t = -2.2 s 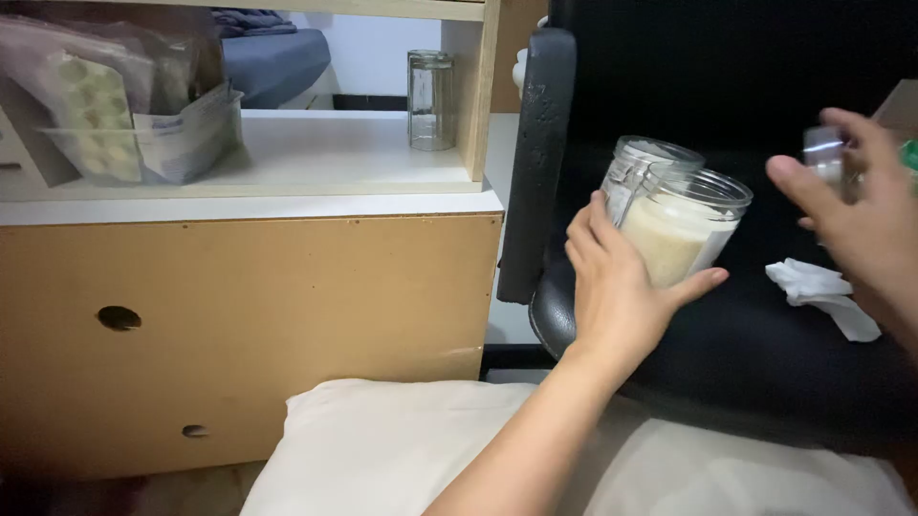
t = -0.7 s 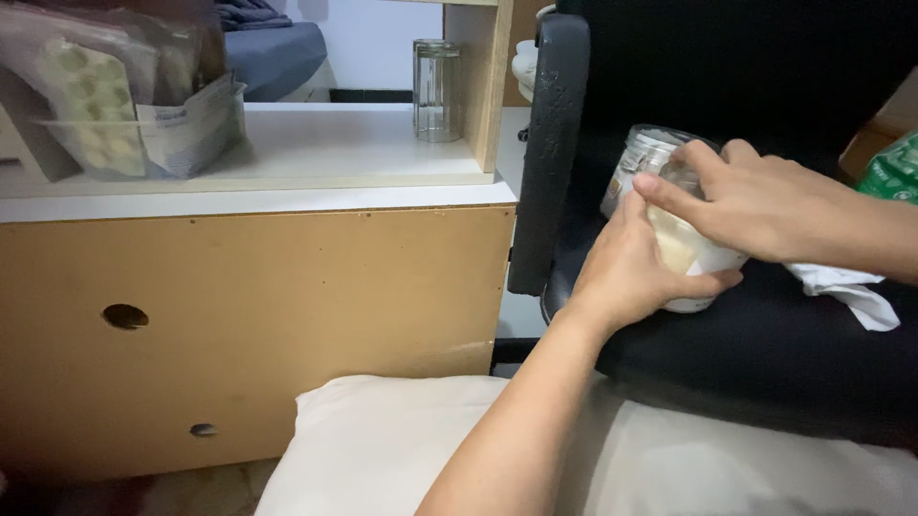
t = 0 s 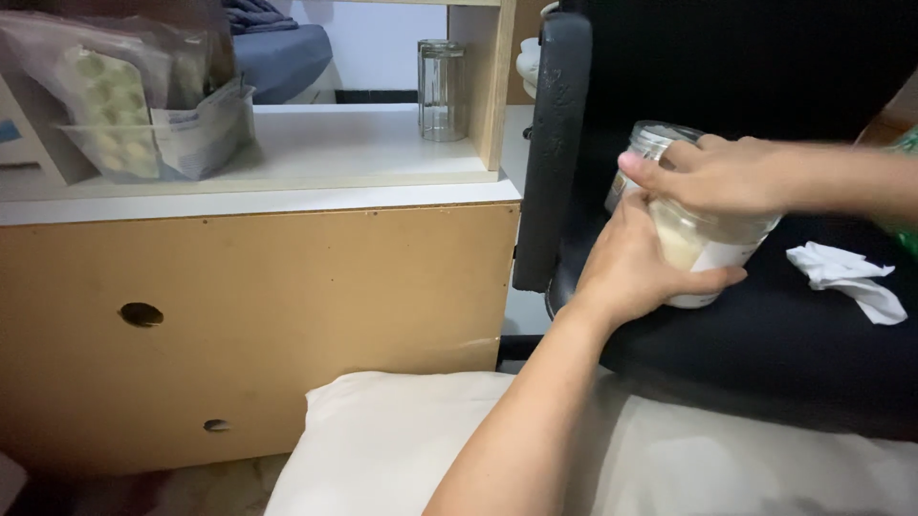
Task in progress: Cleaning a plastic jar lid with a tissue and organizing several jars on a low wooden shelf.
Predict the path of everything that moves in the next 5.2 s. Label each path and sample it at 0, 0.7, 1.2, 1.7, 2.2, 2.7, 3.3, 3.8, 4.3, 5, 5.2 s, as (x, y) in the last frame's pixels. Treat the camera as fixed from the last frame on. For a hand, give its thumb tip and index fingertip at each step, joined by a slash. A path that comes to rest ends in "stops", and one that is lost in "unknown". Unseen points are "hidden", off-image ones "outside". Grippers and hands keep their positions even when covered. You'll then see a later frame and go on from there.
clear jar of cream powder: (703, 247) (700, 253) (701, 253) (617, 291) (404, 270) (381, 232) (481, 237) (387, 221) (354, 183) (313, 123) (316, 122)
clear plastic powder jar lid: (710, 193) (700, 196) (707, 191) (644, 194) (393, 189) (376, 152) (478, 163) (380, 150) (349, 109) (311, 62) (312, 63)
left hand: (742, 281)/(659, 176) (741, 287)/(664, 190) (750, 294)/(647, 207) (663, 410)/(552, 218) (477, 326)/(327, 247) (274, 238)/(260, 194) (321, 206)/(304, 164) (322, 212)/(315, 178) (321, 201)/(314, 164) (272, 157)/(271, 158) (337, 190)/(280, 145)
right hand: (663, 204)/(644, 171) (680, 215)/(671, 176) (661, 216)/(678, 155) (626, 249)/(597, 156) (394, 284)/(426, 200) (363, 252)/(410, 152) (454, 253)/(512, 168) (364, 228)/(410, 162) (320, 212)/(385, 122) (268, 136)/(365, 81) (276, 137)/(370, 94)

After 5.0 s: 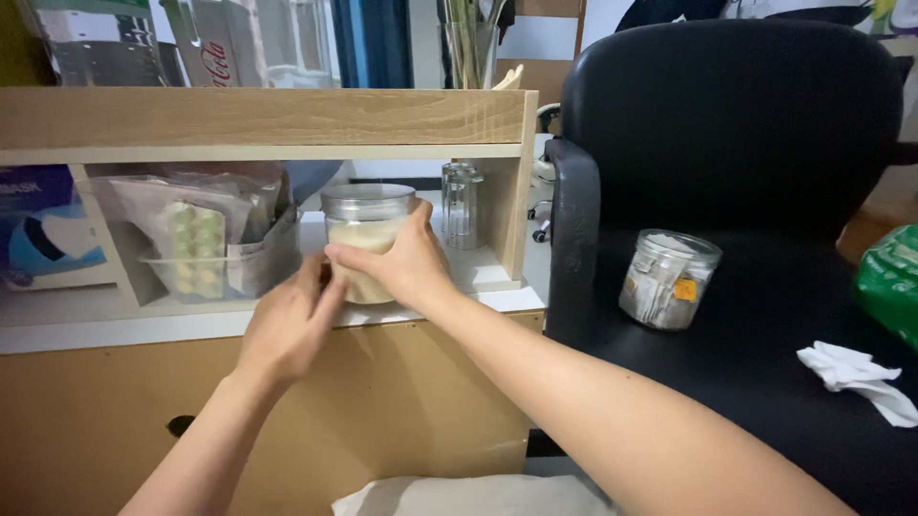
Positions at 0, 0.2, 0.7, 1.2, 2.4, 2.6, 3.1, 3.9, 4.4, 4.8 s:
clear jar of cream powder: (367, 244) (368, 241) (363, 224) (371, 211) (401, 196) (402, 195) (402, 197) (402, 213) stops
clear plastic powder jar lid: (369, 198) (368, 197) (364, 188) (369, 176) (399, 159) (401, 160) (400, 160) (401, 179) stops
clear plastic tea jar lid: (678, 247) (678, 247) (678, 247) (678, 247) (678, 247) (678, 247) (678, 247) (678, 247) (660, 251) (674, 260)
left hand: (331, 271)/(325, 268) (382, 296)/(332, 257) (380, 276)/(333, 246) (373, 251)/(333, 224) (404, 234)/(360, 200) (403, 238)/(359, 206) (404, 236)/(349, 199) (452, 279)/(437, 269) (496, 315)/(475, 304) (528, 365)/(508, 335)
right hand: (330, 256)/(406, 204) (334, 254)/(407, 211) (344, 237)/(407, 202) (369, 246)/(401, 223) (411, 238)/(397, 244) (410, 235)/(397, 242) (410, 236)/(398, 243) (733, 262)/(757, 241) (626, 296)/(676, 252) (644, 296)/(712, 254)

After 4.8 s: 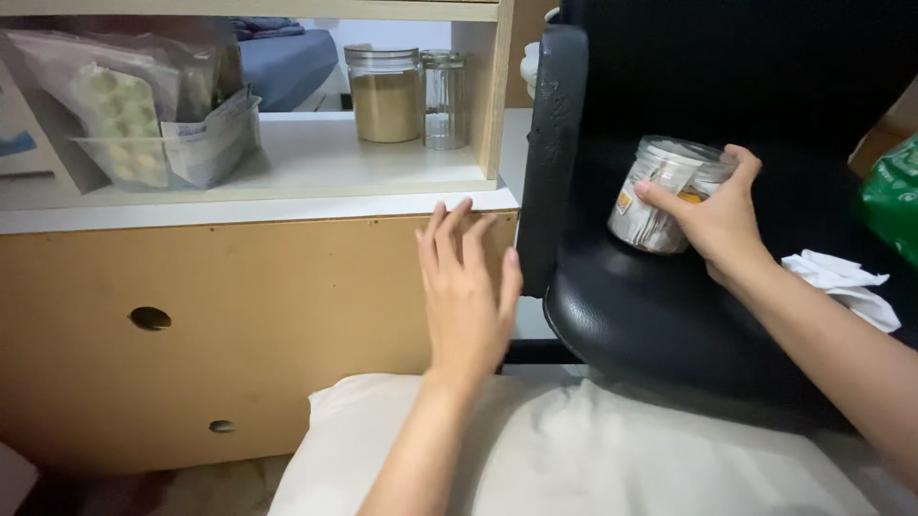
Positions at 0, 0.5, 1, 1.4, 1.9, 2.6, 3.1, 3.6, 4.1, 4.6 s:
clear jar of tea bags: (663, 198) (594, 294) (490, 372) (479, 381) (482, 396) (509, 394) (521, 398) (542, 306) (677, 217) (679, 196)
clear plastic tea jar lid: (683, 155) (605, 244) (494, 333) (483, 332) (480, 353) (510, 369) (532, 369) (721, 338) (752, 403) (743, 392)
left hand: (512, 253)/(492, 221) (634, 420)/(514, 272) (520, 426)/(444, 315) (514, 416)/(429, 326) (525, 446)/(447, 341) (544, 456)/(458, 332) (544, 454)/(477, 335) (593, 375)/(474, 267) (707, 275)/(619, 190) (720, 260)/(618, 181)
right hand: (645, 193)/(727, 147) (565, 327)/(648, 207) (456, 362)/(500, 267) (437, 336)/(471, 295) (447, 363)/(463, 311) (513, 507)/(431, 309) (523, 456)/(515, 308) (666, 404)/(741, 272) (721, 417)/(826, 365) (709, 407)/(818, 358)

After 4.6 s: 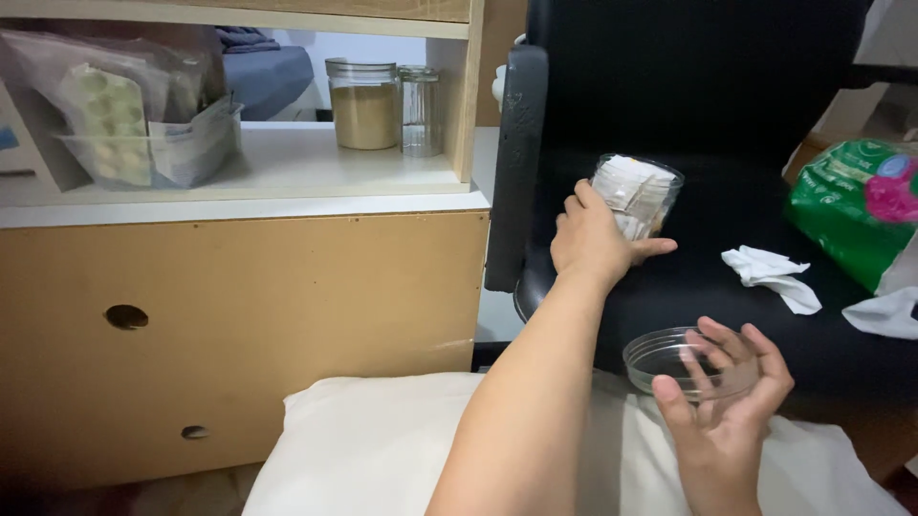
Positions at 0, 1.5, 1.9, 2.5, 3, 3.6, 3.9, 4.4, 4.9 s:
clear jar of tea bags: (634, 198) (604, 209) stops
clear plastic tea jar lid: (688, 364) (455, 333) (452, 335) (445, 344) (444, 344) (448, 348) (444, 349) (433, 351) (445, 354)
crumpled white tissue: (770, 272) hidden (616, 292) (455, 315) (459, 327) (464, 370) (464, 339) (465, 349) (479, 382)
left hand: (669, 253)/(581, 185) (384, 310)/(435, 284) (382, 309)/(434, 287) (401, 317)/(447, 293) (398, 320)/(435, 292) (407, 320)/(442, 300) (398, 321)/(431, 294) (388, 324)/(427, 295) (410, 324)/(445, 300)

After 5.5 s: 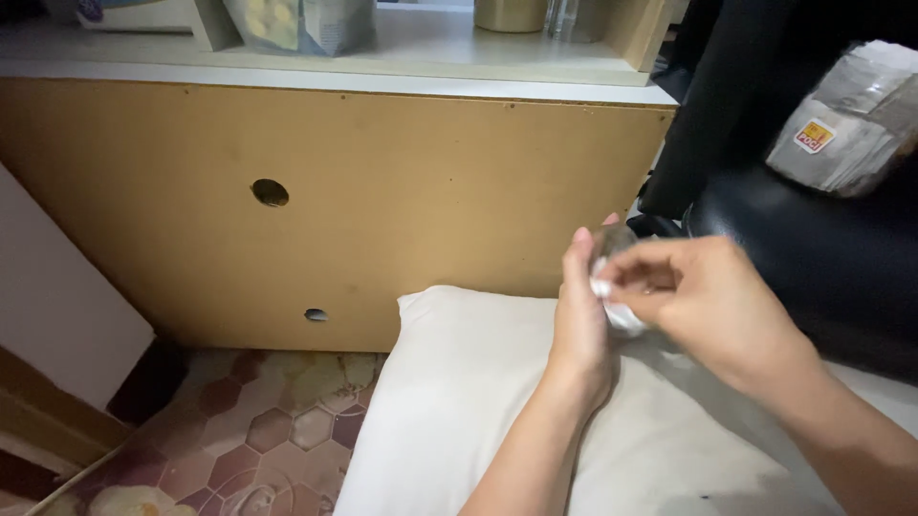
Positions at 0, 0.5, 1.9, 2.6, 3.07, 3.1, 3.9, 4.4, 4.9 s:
clear plastic tea jar lid: (614, 269) (614, 264) (619, 264) (594, 248) (627, 276) (630, 277) (661, 270) (657, 286) (659, 281)
crumpled white tissue: (614, 304) (608, 291) (634, 274) (629, 334) (655, 250) (662, 245) (658, 237) (689, 257) (698, 272)
left hand: (575, 233)/(617, 217) (572, 238)/(629, 217) (582, 229)/(609, 263) (591, 224)/(536, 205) (582, 228)/(628, 215) (585, 228)/(631, 215) (599, 232)/(656, 226) (635, 234)/(679, 230) (636, 243)/(681, 234)
right hand: (613, 310)/(603, 291) (599, 293)/(600, 271) (626, 279)/(619, 266) (656, 298)/(624, 298) (638, 260)/(630, 236) (642, 249)/(634, 228) (676, 299)/(624, 236) (682, 308)/(661, 242) (661, 323)/(676, 249)

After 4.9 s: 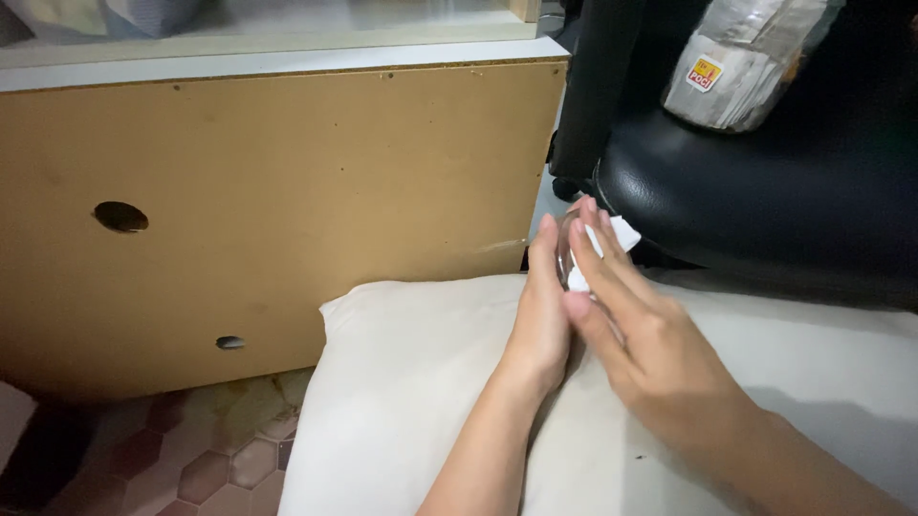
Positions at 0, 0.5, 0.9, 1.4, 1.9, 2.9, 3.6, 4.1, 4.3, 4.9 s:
clear plastic tea jar lid: (572, 258) (582, 280) (577, 275) (573, 275) (578, 273) (561, 273) (597, 223) (613, 245) (572, 235) (596, 283)
crumpled white tissue: (602, 247) (597, 243) (591, 261) (586, 266) (592, 226) (574, 235) (628, 284) (667, 325) (701, 325) (619, 267)
left hand: (541, 222)/(589, 203) (542, 224)/(601, 212) (535, 224)/(578, 206) (524, 223)/(573, 202) (526, 225)/(595, 212) (521, 225)/(578, 208) (645, 270)/(527, 198) (665, 304)/(563, 192) (599, 251)/(525, 187) (558, 235)/(621, 255)
right hand: (574, 307)/(578, 225) (595, 289)/(578, 212) (590, 295)/(576, 240) (587, 287)/(572, 243) (586, 260)/(569, 224) (581, 277)/(553, 220) (634, 270)/(617, 252) (688, 278)/(648, 291) (693, 298)/(671, 312) (636, 274)/(611, 244)

